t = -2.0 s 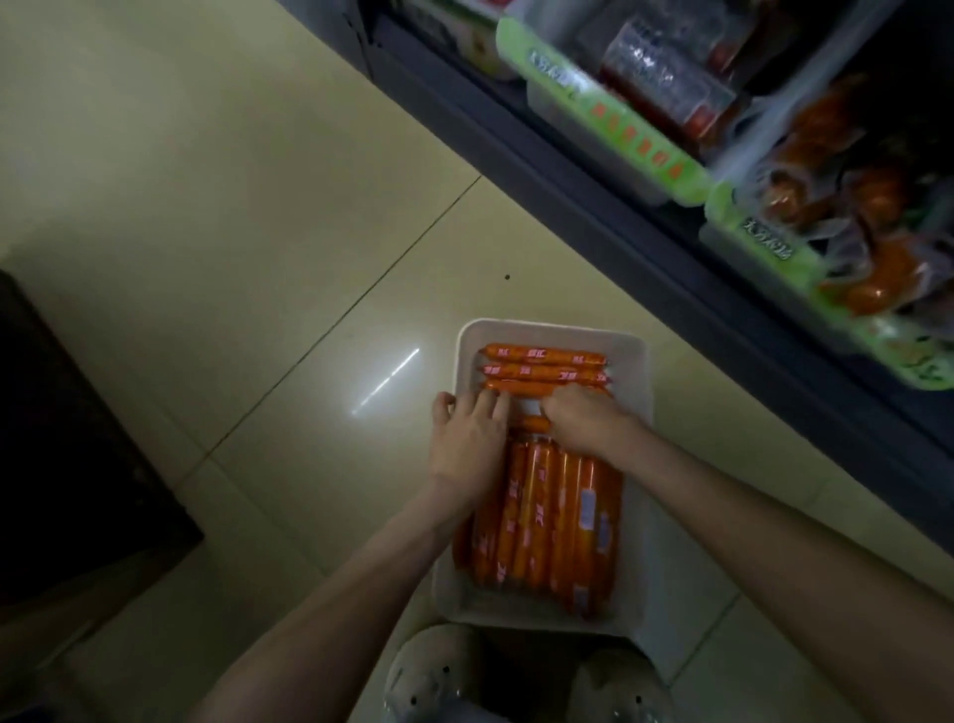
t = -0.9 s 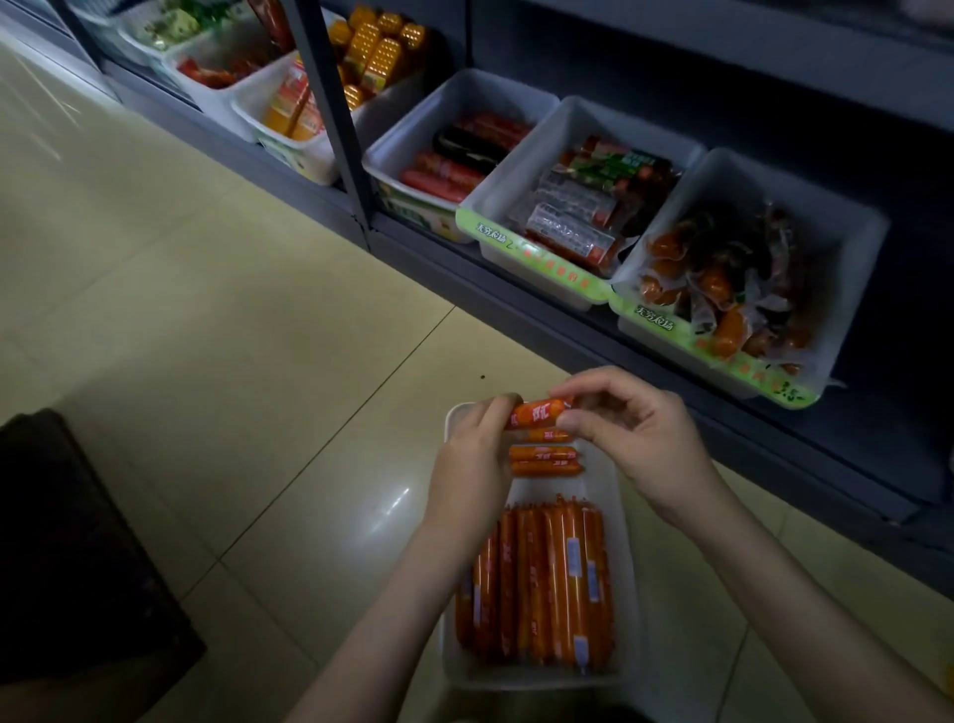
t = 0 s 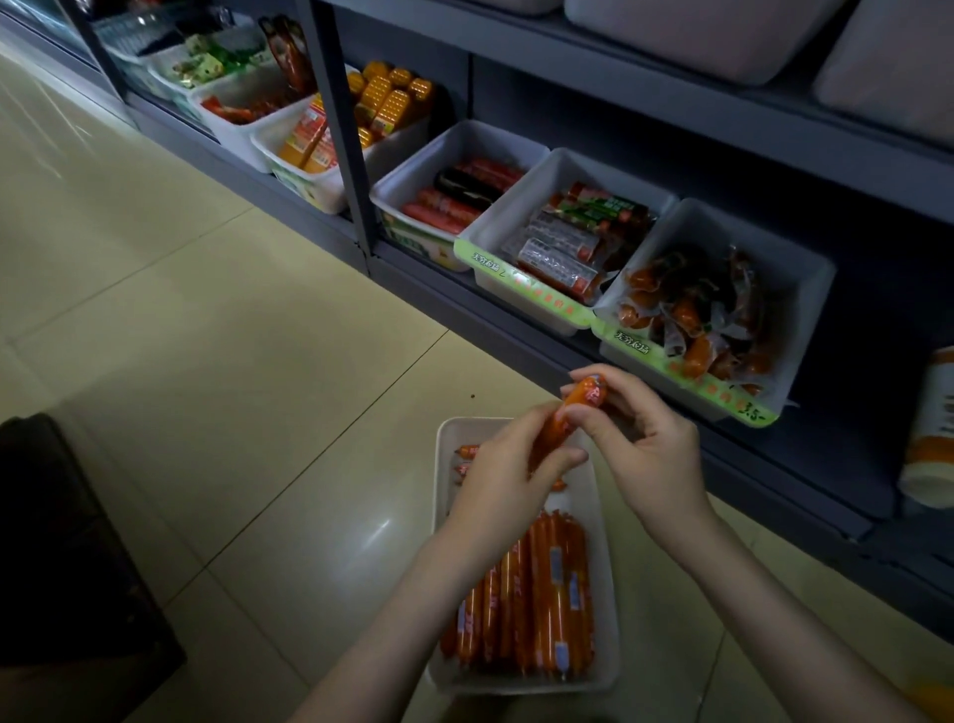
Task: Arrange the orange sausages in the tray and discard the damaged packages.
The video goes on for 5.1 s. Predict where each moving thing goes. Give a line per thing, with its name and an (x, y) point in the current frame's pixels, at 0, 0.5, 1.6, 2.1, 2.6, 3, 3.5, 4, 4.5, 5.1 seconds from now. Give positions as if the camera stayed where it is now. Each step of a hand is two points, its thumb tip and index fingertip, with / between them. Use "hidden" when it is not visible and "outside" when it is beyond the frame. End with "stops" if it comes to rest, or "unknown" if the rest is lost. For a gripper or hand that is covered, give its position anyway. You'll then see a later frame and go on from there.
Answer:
orange wrapped sausage: (563, 420) (517, 414) (499, 579) stops
orange wrapped sausage: (520, 463) (520, 463) (520, 463) (514, 476) (548, 444) (553, 444) (548, 467) (549, 467) (516, 498) hidden
orange wrapped sausage: (523, 473) (523, 473) (523, 473) (523, 473) (523, 473) (523, 473) hidden hidden hidden (506, 490)
left hand: (579, 438)/(577, 410) (509, 404)/(525, 398) (493, 519)/(489, 511) (489, 490)/(490, 471) (543, 484)/(530, 482) (547, 479)/(548, 457) (550, 487)/(560, 499) (550, 475)/(550, 442) (516, 463)/(517, 459) (477, 509)/(481, 494)
right hand: (575, 414)/(568, 374) (543, 458)/(521, 411) (534, 548)/(525, 492) (540, 489)/(534, 466) (550, 439)/(545, 423) (549, 446)/(565, 397) (545, 483)/(512, 451) (538, 479)/(528, 454) (523, 494)/(514, 478) (539, 492)/(526, 478)

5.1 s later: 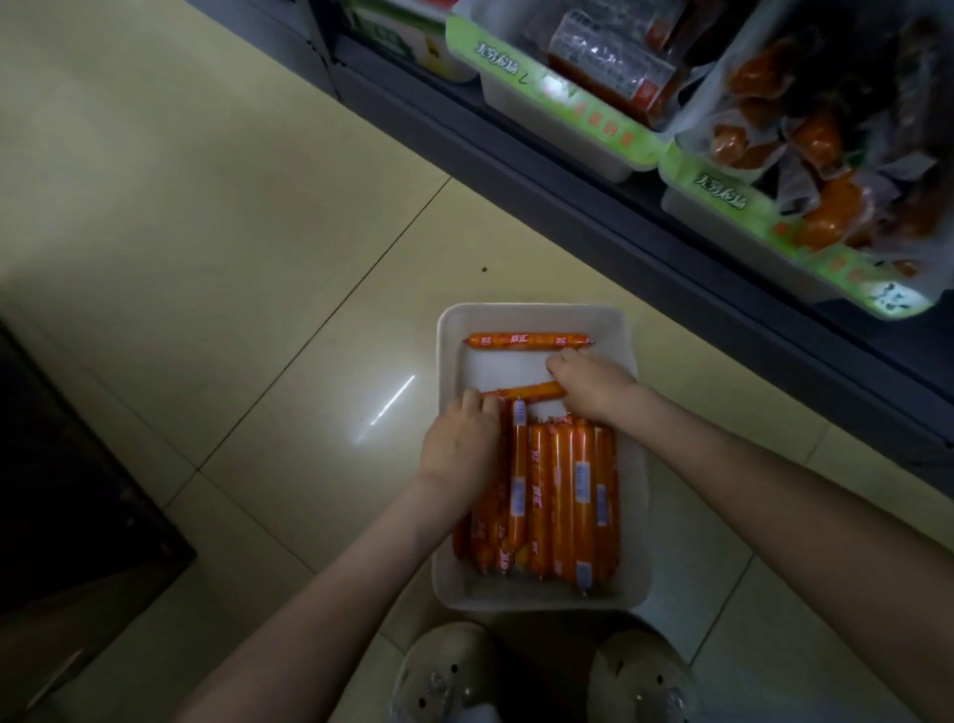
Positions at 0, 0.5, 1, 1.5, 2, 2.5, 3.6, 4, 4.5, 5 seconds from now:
orange wrapped sausage: (525, 394) (545, 371) (566, 379) (511, 373) (607, 384) (503, 379) hidden hidden hidden hidden
orange wrapped sausage: (528, 341) (528, 341) (528, 341) (528, 341) (528, 341) hidden (516, 351) (540, 374) (601, 347) (583, 328)
left hand: (490, 418)/(494, 398) (533, 397)/(537, 352) (582, 384)/(605, 351) (506, 337)/(520, 323) (590, 392)/(583, 335) (553, 384)/(545, 343) (482, 389)/(484, 344) (505, 400)/(509, 358) (599, 387)/(596, 354) (619, 365)/(613, 352)
right hand: (565, 389)/(550, 371) (563, 392)/(556, 363) (571, 396)/(558, 346) (587, 392)/(587, 358) (617, 386)/(679, 320) (594, 389)/(596, 337) (546, 369)/(538, 339) (544, 365)/(540, 357) (585, 353)/(588, 337) (628, 387)/(607, 303)

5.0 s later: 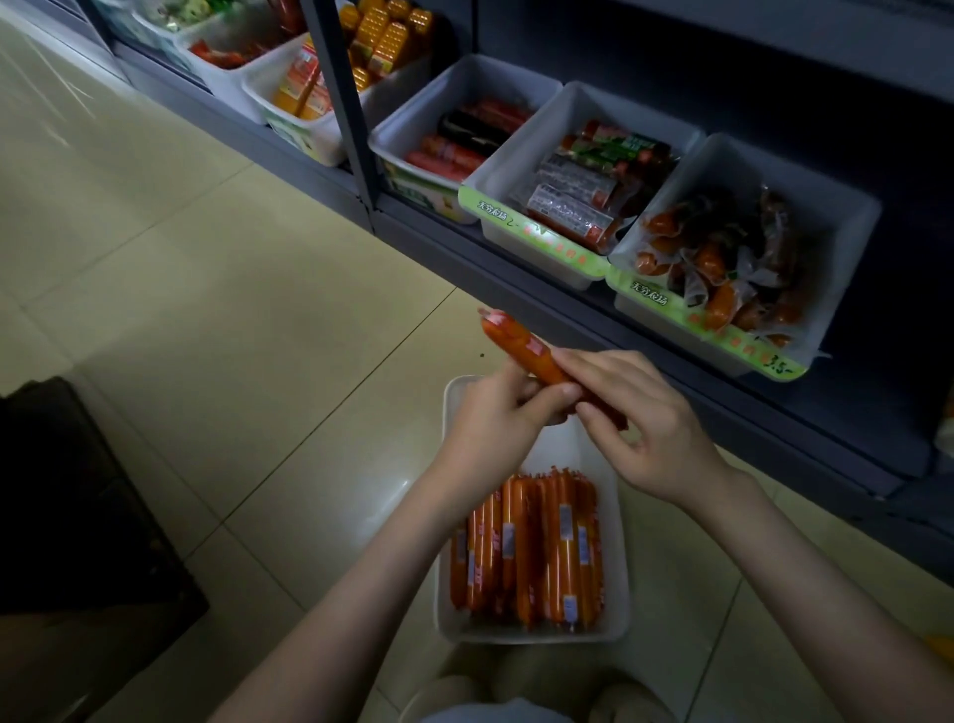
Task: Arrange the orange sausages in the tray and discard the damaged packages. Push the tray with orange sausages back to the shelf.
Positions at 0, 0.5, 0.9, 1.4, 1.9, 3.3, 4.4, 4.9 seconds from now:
orange wrapped sausage: (549, 367) (559, 391) (551, 482) (538, 542) stops
left hand: (570, 383)/(567, 378) (546, 372)/(579, 398) (527, 446)/(526, 453) (474, 507)/(451, 442) (484, 508)/(486, 459) unknown
right hand: (577, 398)/(559, 342) (563, 405)/(550, 356) (544, 444)/(548, 441) (575, 480)/(591, 427) (583, 504)/(569, 456) unknown

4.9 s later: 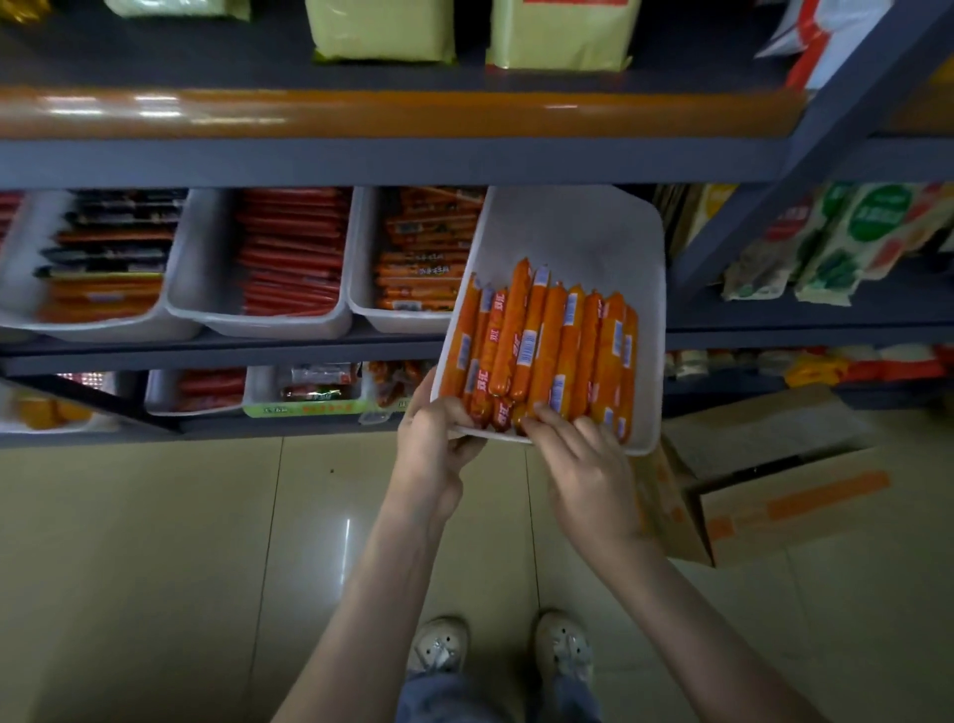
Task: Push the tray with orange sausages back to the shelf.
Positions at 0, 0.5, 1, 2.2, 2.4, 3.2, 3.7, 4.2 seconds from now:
white plastic tray of orange sausages: (555, 318) (588, 302) (592, 263) (583, 229) (582, 230) (583, 245) (583, 256) (581, 266)
left hand: (468, 428)/(475, 374) (535, 341)/(502, 294) (513, 309)/(514, 265) (536, 252)/(516, 241) (538, 247)/(521, 237) (542, 235)/(532, 224) (564, 262)/(567, 237) (524, 308)/(548, 246)
right hand: (549, 440)/(525, 424) (602, 398)/(574, 391) (618, 317)/(589, 312) (598, 256)/(574, 257) (600, 257)/(576, 253) (588, 277)/(573, 259) (559, 267)/(569, 225) (559, 273)/(584, 244)

